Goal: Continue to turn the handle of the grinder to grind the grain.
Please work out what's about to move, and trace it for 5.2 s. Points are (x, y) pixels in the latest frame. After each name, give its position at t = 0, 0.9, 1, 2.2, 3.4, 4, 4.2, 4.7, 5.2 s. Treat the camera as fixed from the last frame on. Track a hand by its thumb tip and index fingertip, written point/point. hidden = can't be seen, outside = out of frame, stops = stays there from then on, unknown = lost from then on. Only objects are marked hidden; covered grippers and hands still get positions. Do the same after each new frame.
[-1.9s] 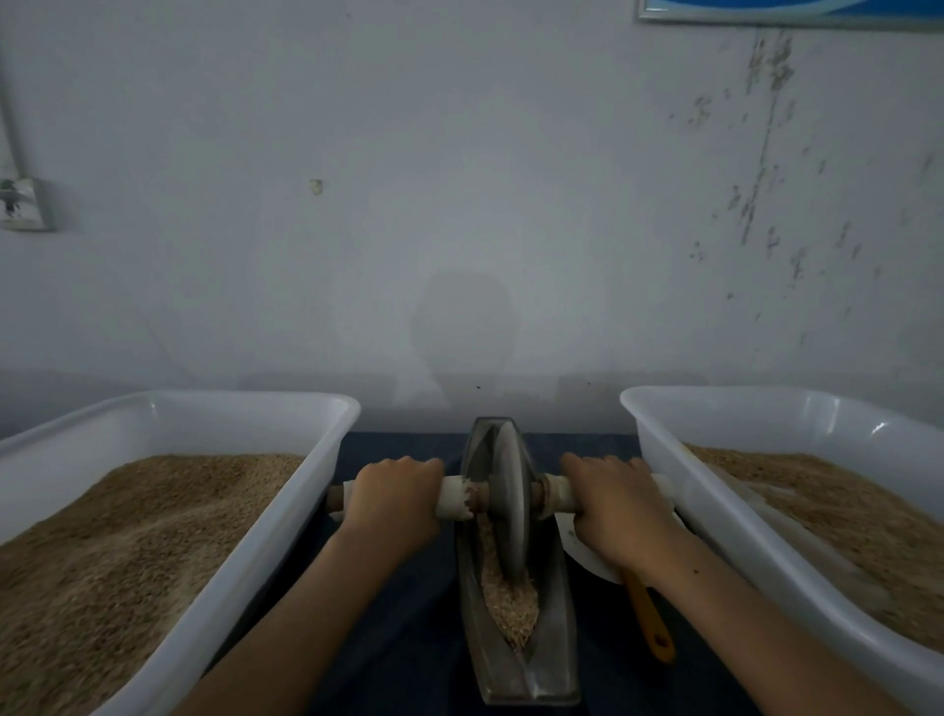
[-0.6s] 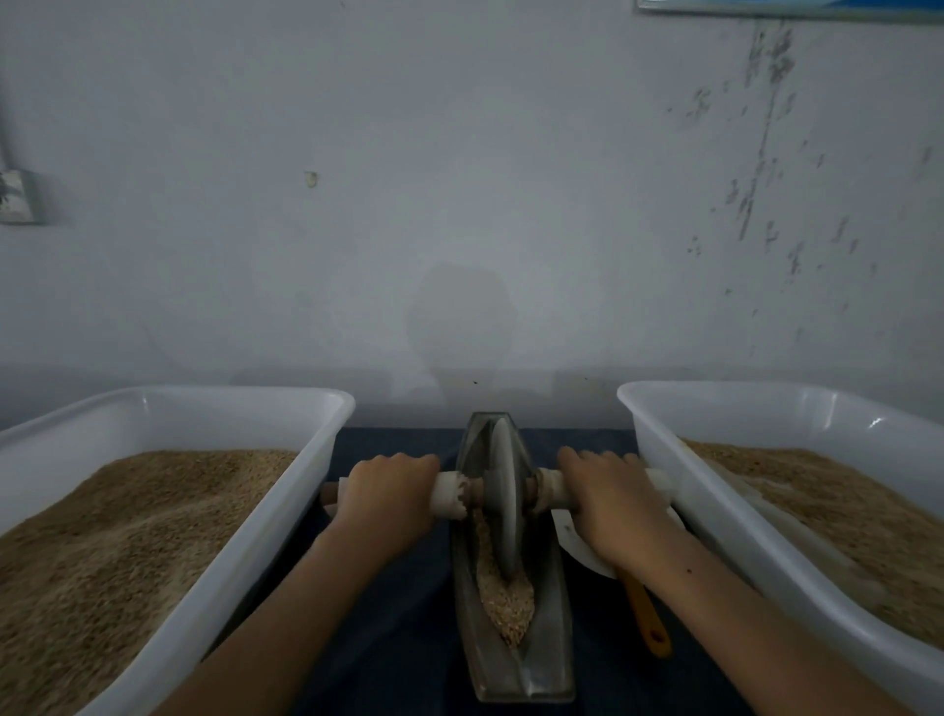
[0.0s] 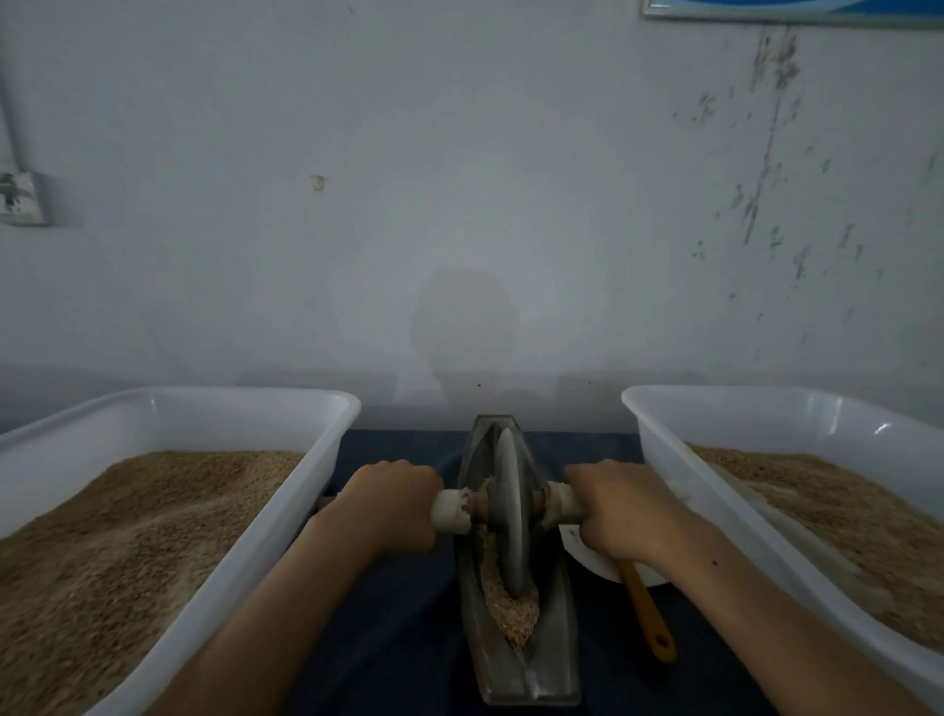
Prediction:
left hand: (432, 522)/(435, 501) (440, 513)/(439, 491) (443, 498)/(440, 479) (438, 499)/(433, 476) (443, 489)/(436, 469) (434, 511)/(432, 488) (442, 488)/(435, 466) (432, 520)/(430, 495) (440, 492)/(433, 469)
right hand: (577, 500)/(576, 502) (578, 498)/(571, 499) (582, 491)/(561, 476) (578, 497)/(564, 485) (580, 484)/(565, 475) (579, 498)/(571, 495) (580, 484)/(561, 467) (583, 508)/(572, 505) (583, 487)/(563, 471)

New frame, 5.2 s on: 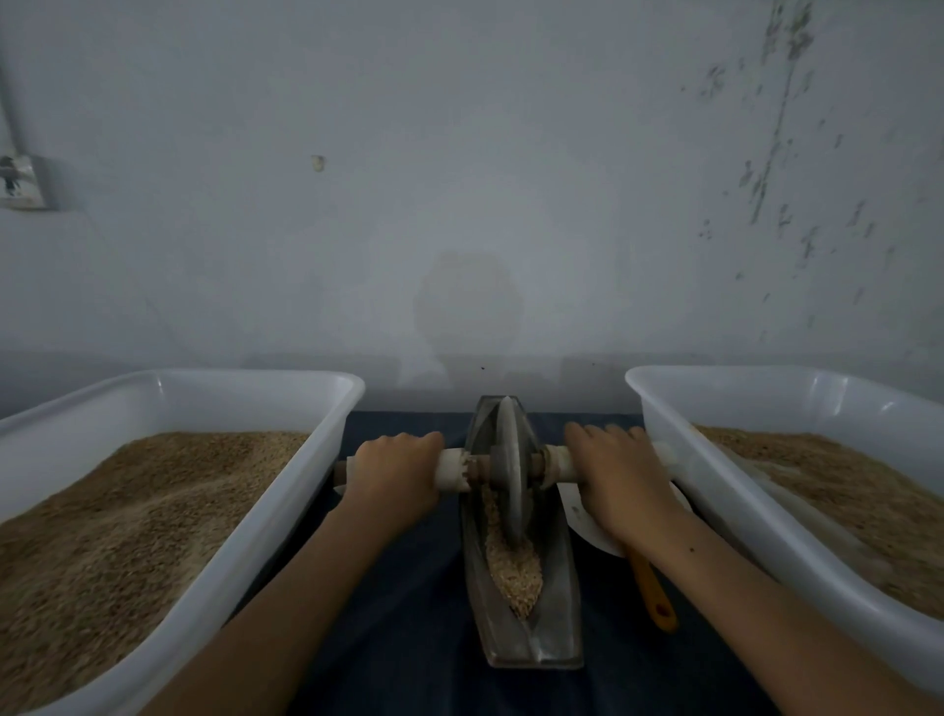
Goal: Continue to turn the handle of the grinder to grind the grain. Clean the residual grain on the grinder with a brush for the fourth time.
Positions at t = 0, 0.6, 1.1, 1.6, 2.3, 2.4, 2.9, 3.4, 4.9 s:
left hand: (445, 470)/(438, 448) (440, 478)/(435, 460) (430, 506)/(428, 480) (437, 472)/(430, 457) (443, 464)/(438, 442) (440, 474)/(438, 453) (438, 474)/(433, 457) (431, 494)/(425, 472) (437, 477)/(433, 483)
right hand: (586, 464)/(566, 449) (584, 465)/(571, 455) (584, 482)/(574, 476) (580, 462)/(567, 452) (588, 463)/(577, 455) (586, 470)/(576, 461) (587, 462)/(569, 452) (587, 479)/(574, 476) (586, 481)/(569, 473)

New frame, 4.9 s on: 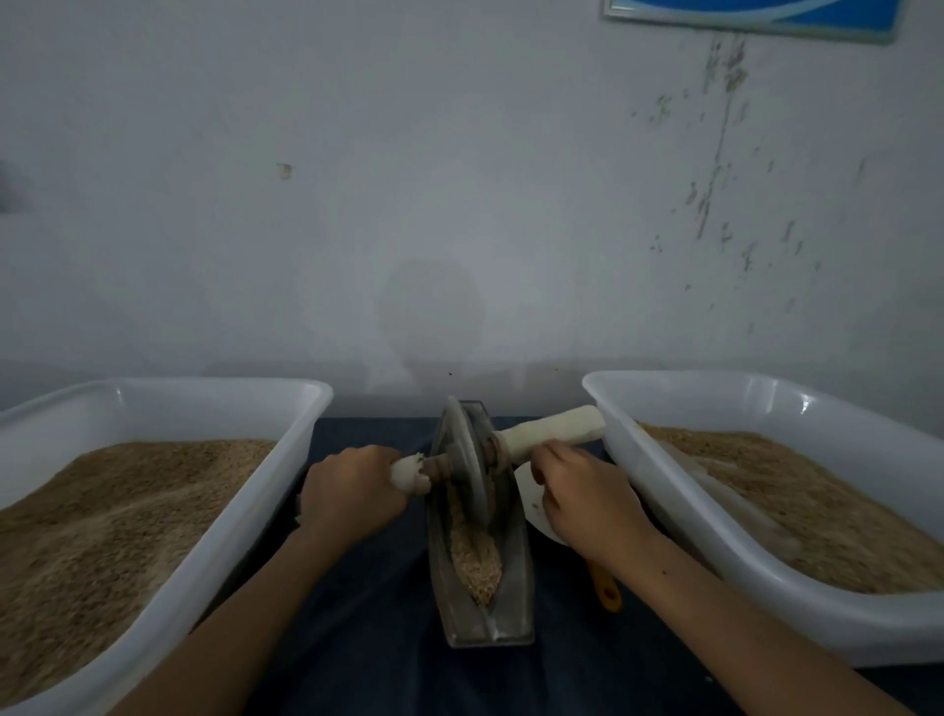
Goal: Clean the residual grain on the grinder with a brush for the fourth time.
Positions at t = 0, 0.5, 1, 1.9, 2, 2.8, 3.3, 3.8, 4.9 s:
metal grinding wheel with white-wrapped handles: (469, 459) (455, 403) (450, 404) (439, 389) stops
orange-handled brush: (599, 574) (554, 475) (529, 432) (489, 426) (487, 433) (495, 440) (496, 438) (529, 439) (498, 486)
left hand: (404, 479)/(400, 485) (404, 441)/(395, 453) (404, 447)/(396, 452) (393, 437)/(388, 437) (393, 437)/(387, 439) (393, 434)/(389, 439) (399, 440)/(395, 444) (401, 437)/(392, 439) (399, 445)/(395, 444)
right hand: (544, 479)/(528, 472) (565, 510)/(556, 435) (525, 447)/(509, 421) (482, 433)/(476, 436) (476, 438)/(473, 442) (483, 418)/(486, 456) (494, 409)/(493, 452) (527, 376)/(547, 431) (488, 428)/(506, 464)

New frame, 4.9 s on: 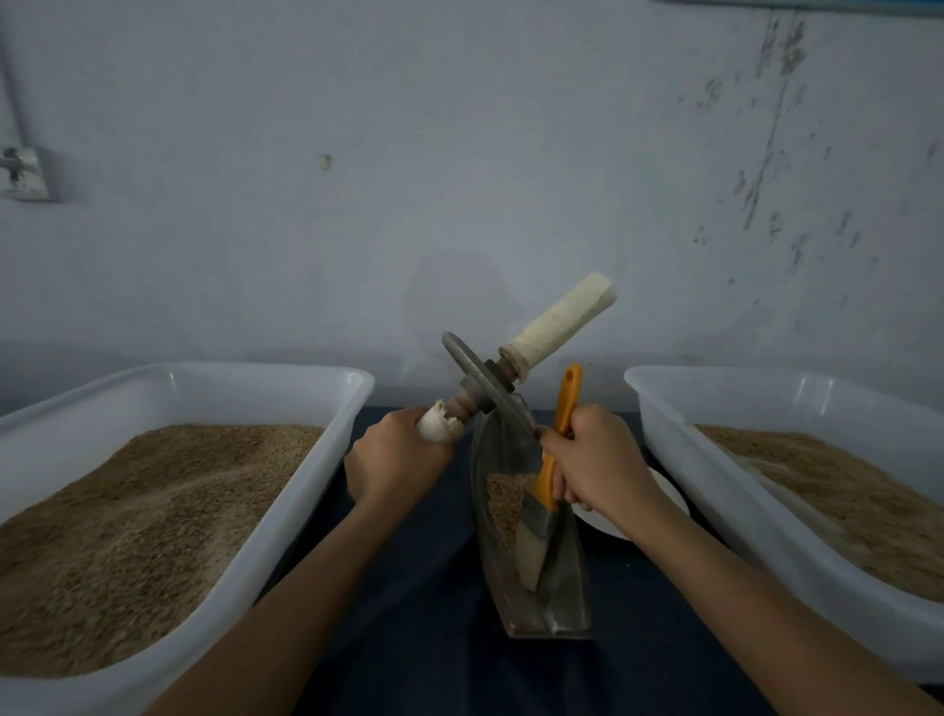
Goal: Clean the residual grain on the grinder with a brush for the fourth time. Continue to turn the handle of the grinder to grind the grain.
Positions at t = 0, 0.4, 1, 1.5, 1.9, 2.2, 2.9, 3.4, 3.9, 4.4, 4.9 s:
metal grinding wheel with white-wrapped handles: (487, 384) (485, 384) (485, 390) (485, 396) (492, 410) (499, 426) (514, 458) (511, 455) (518, 456) (516, 473) (519, 458)
orange-handled brush: (547, 478) (556, 478) (608, 417) (624, 429) (612, 527) (611, 536) stops
left hand: (443, 435)/(439, 433) (441, 435)/(439, 435) (442, 433)/(440, 433) (444, 435)/(436, 445) (441, 441)/(433, 452) (442, 449)/(434, 455) (444, 465)/(444, 465) (446, 463)/(448, 453) (448, 456)/(449, 441) (437, 493)/(440, 472) (467, 454)/(460, 436)
right hand: (534, 420)/(553, 457) (549, 418)/(560, 446) (637, 374)/(621, 416) (616, 415)/(617, 440) (627, 528)/(583, 497) (626, 441)/(595, 382) (566, 452)/(548, 427) (581, 459)/(556, 430) (579, 458)/(562, 439) (576, 481)/(570, 465) (580, 456)/(556, 432)

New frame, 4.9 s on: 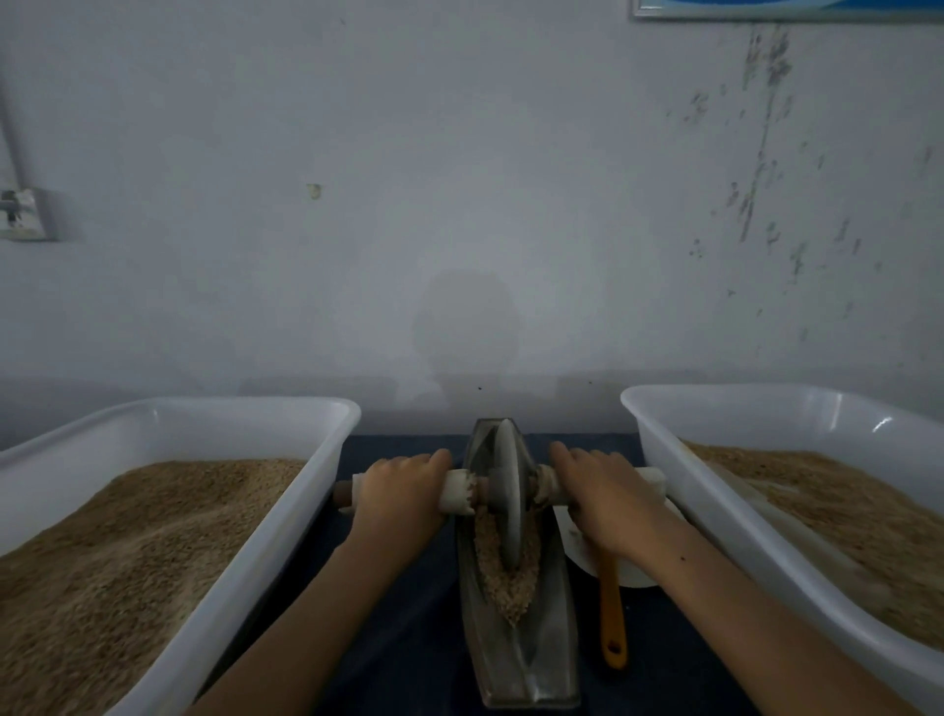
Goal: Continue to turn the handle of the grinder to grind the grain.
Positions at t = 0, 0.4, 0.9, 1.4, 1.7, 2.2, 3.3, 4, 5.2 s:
left hand: (454, 487)/(447, 469) (445, 517)/(445, 496) (450, 495)/(446, 476) (450, 493)/(444, 471) (448, 495)/(446, 472) (451, 493)/(444, 473) (444, 506)/(447, 487) (447, 503)/(448, 474) (433, 524)/(441, 494)
right hand: (574, 486)/(548, 462) (575, 517)/(565, 506) (575, 500)/(556, 479) (580, 488)/(548, 461) (574, 493)/(554, 473) (571, 489)/(557, 477) (579, 498)/(563, 480) (576, 488)/(555, 471) (575, 510)/(567, 506)

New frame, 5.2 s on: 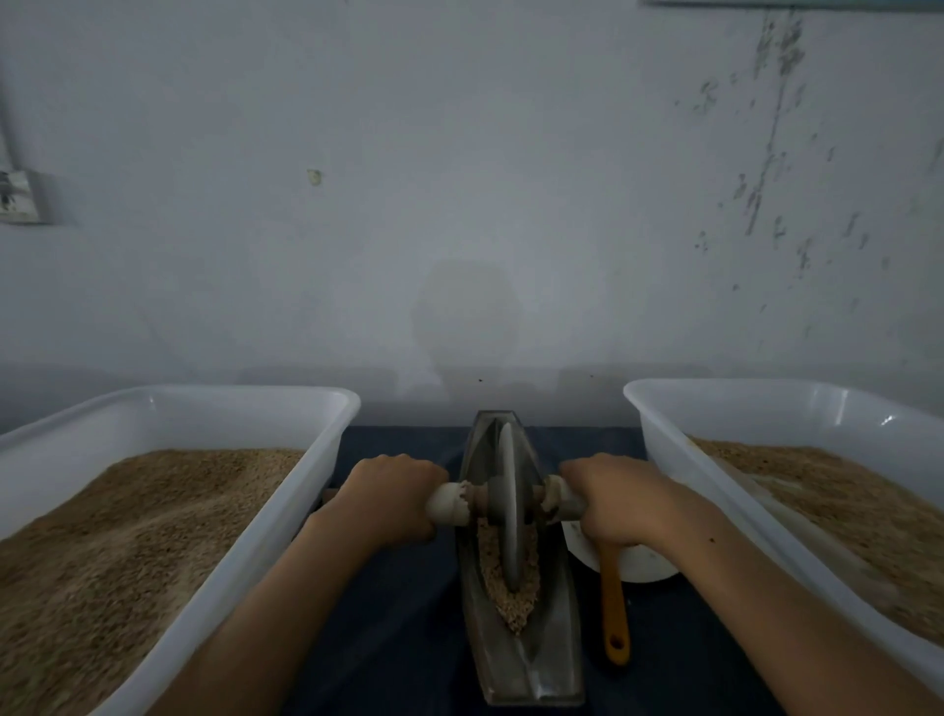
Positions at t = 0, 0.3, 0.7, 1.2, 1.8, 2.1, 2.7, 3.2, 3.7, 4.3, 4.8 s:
metal grinding wheel with white-wrapped handles: (509, 500) (507, 480) (512, 500) (506, 479) (508, 481) (508, 487) (507, 483) (512, 490) (511, 493) (509, 480) (511, 491)
left hand: (432, 516)/(442, 486) (445, 481)/(442, 456) (428, 517)/(430, 487) (442, 478)/(436, 460) (436, 479)/(434, 461) (430, 498)/(432, 477) (434, 484)/(434, 462) (426, 492)/(431, 472) (429, 501)/(430, 481) (436, 479)/(437, 462) (429, 499)/(432, 479)
right hand: (578, 504)/(569, 500) (579, 483)/(560, 466) (579, 505)/(563, 495) (575, 477)/(558, 460) (572, 479)/(562, 467) (576, 494)/(566, 482) (575, 480)/(564, 470) (577, 492)/(570, 490) (579, 503)/(566, 490) (574, 482)/(564, 467) (578, 491)/(566, 486)

